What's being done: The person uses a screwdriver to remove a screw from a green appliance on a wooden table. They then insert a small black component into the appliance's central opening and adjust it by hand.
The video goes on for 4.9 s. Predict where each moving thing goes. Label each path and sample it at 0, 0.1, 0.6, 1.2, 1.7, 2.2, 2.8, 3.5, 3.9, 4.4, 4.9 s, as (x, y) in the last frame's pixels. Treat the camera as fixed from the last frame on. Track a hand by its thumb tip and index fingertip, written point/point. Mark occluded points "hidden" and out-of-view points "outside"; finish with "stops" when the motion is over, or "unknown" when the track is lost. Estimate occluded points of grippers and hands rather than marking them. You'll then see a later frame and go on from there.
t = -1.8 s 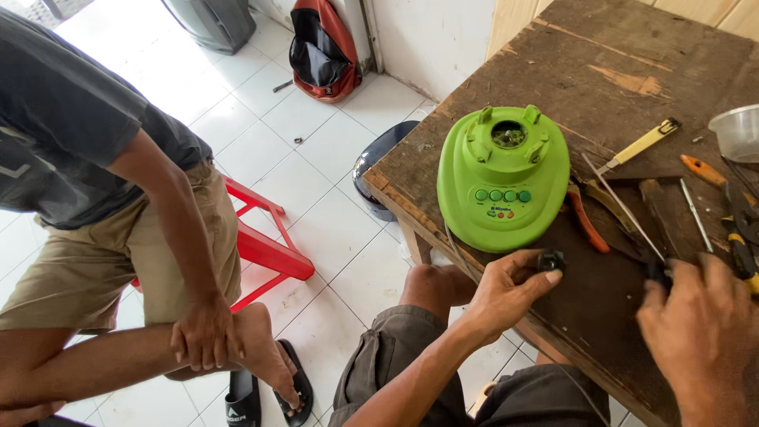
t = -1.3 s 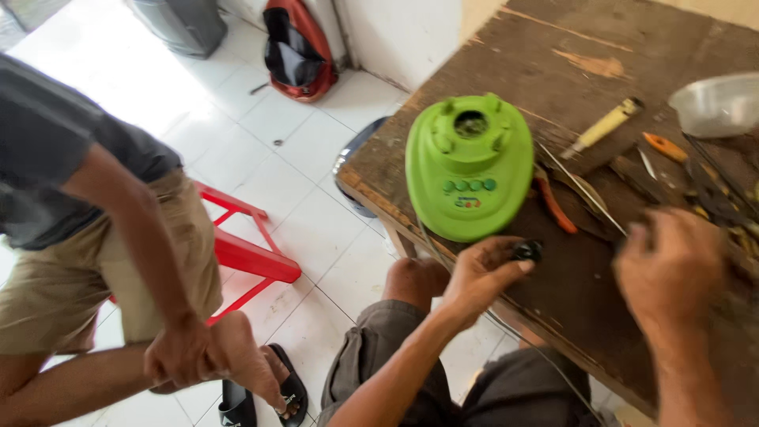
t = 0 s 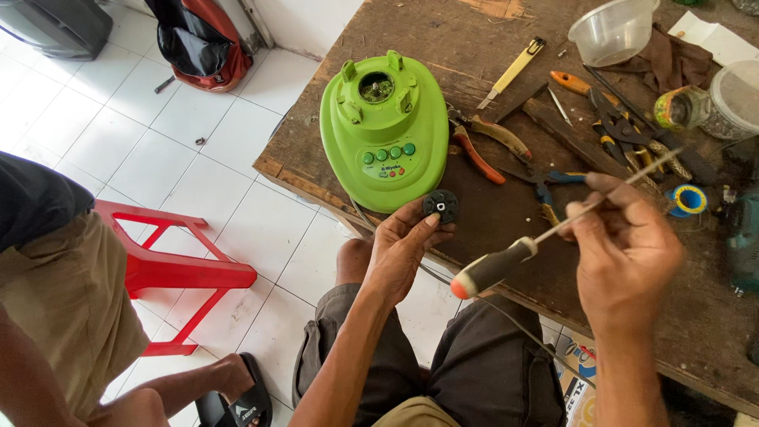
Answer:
long screwdriver with black and white handle: (567, 222) (573, 219) (607, 293) (577, 297) (602, 275) (613, 274) (616, 257) (512, 178) (491, 173) (475, 160) (475, 160)
round black blender coupler: (440, 206) (440, 207) (443, 211) (443, 212) (443, 211) (440, 212) (454, 219) (439, 226) (439, 222) (456, 219) (426, 208)
small square metal nut: (440, 206) (440, 207) (443, 211) (443, 212) (445, 211) (453, 205) (455, 201) (435, 211) (440, 205) (459, 206) (458, 186)
left hand: (435, 219)/(439, 199) (436, 219)/(440, 199) (439, 222)/(440, 200) (441, 224)/(441, 201) (440, 222)/(441, 202) (437, 221)/(441, 203) (454, 218)/(459, 199) (429, 205)/(445, 207) (432, 202)/(441, 206) (457, 201)/(463, 207) (443, 207)/(443, 192)
right hand: (576, 203)/(591, 179) (590, 192)/(597, 184) (524, 249)/(507, 236) (495, 243)/(480, 237) (524, 239)/(511, 227) (544, 235)/(529, 228) (556, 230)/(542, 226) (510, 214)/(519, 206) (495, 197)/(501, 182) (460, 208)/(455, 202) (458, 191)/(461, 181)

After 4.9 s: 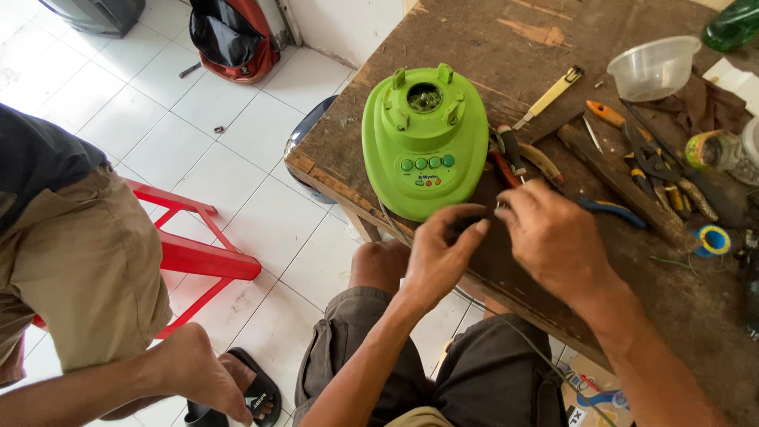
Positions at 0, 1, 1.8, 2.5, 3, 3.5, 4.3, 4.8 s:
round black blender coupler: (465, 223) (343, 147) stops
small square metal nut: (499, 205) (424, 97) hidden hidden hidden hidden (423, 97) (424, 97)
left hand: (484, 224)/(483, 209) (346, 145)/(344, 130) stops
right hand: (499, 210)/(503, 201) (427, 98)/(420, 89) (412, 102)/(440, 99) (419, 98)/(441, 102) (416, 99)/(421, 93) (413, 101)/(428, 95) (424, 99)/(425, 93) (419, 99)/(434, 93)

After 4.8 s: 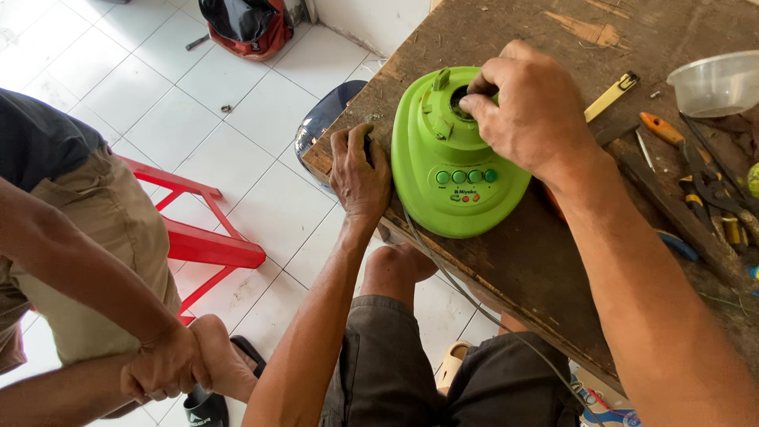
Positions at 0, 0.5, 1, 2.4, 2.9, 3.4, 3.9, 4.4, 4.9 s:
right hand: (462, 102)/(480, 96) (475, 102)/(469, 88) (469, 102)/(466, 92) (448, 100)/(491, 96) (467, 103)/(463, 92) (474, 93)/(467, 80) (480, 101)/(472, 89) (466, 96)/(493, 58) (502, 89)/(495, 55)

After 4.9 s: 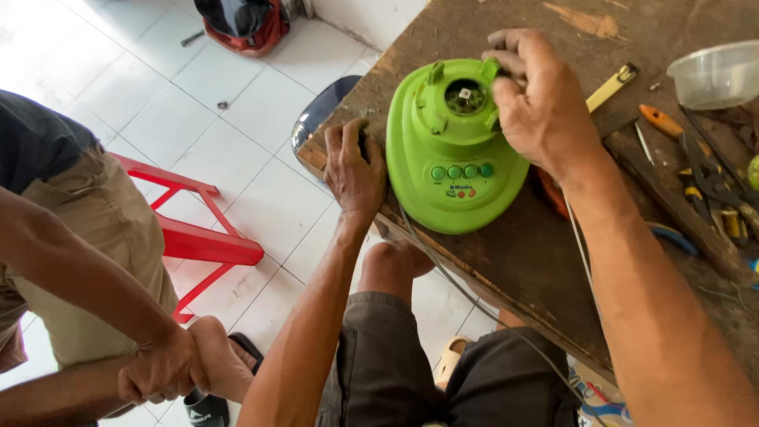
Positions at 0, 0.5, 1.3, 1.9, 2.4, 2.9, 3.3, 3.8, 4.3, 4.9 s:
right hand: (498, 80)/(491, 45) (460, 90)/(478, 59) (455, 92)/(474, 94) (465, 101)/(457, 86) (436, 86)/(482, 96) (468, 92)/(472, 80) (507, 89)/(476, 92) (456, 90)/(477, 80) (442, 85)/(476, 80) (465, 92)/(465, 77)

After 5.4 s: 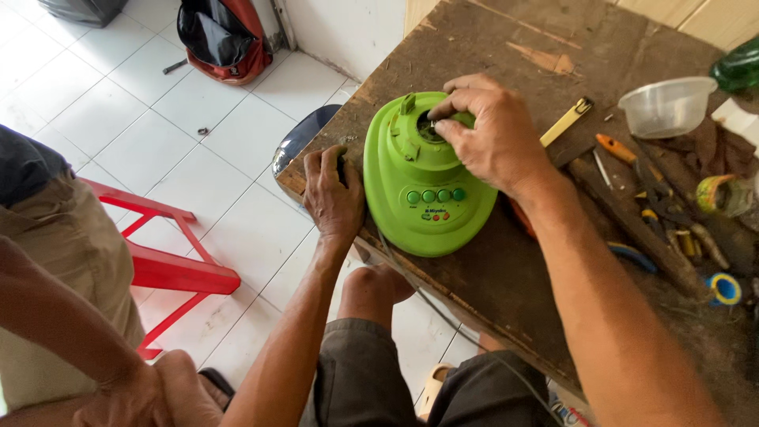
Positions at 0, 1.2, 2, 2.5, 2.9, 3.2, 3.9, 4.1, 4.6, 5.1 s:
right hand: (438, 127)/(432, 115) (435, 132)/(433, 122) (448, 127)/(437, 120) (469, 125)/(441, 115) (442, 121)/(441, 123) (421, 123)/(445, 123) (445, 121)/(433, 113) (440, 126)/(432, 121) (428, 128)/(438, 119) (410, 117)/(439, 114)

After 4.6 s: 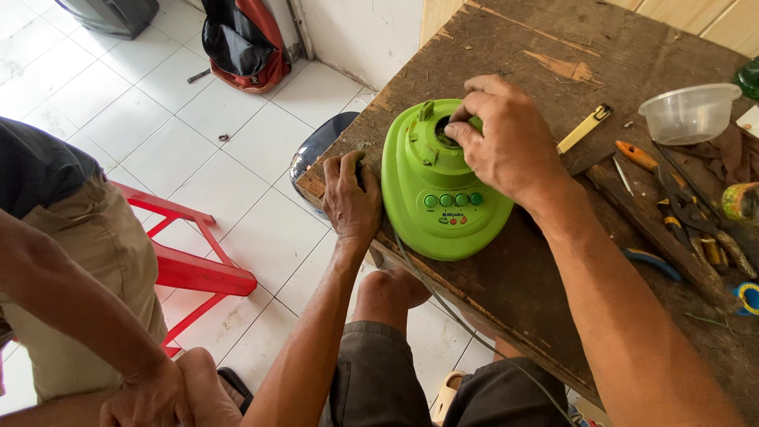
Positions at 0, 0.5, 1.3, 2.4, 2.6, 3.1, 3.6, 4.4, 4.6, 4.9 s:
small square metal nut: hidden hidden hidden (505, 131) (485, 123) (469, 127) (453, 131) (454, 130) (455, 130) hidden
right hand: (448, 131)/(457, 122) (430, 120)/(459, 116) (445, 118)/(466, 116) (502, 135)/(507, 113) (490, 125)/(482, 110) (459, 131)/(451, 127) (459, 131)/(448, 125) (452, 129)/(462, 128) (461, 135)/(466, 133) (461, 132)/(465, 132)

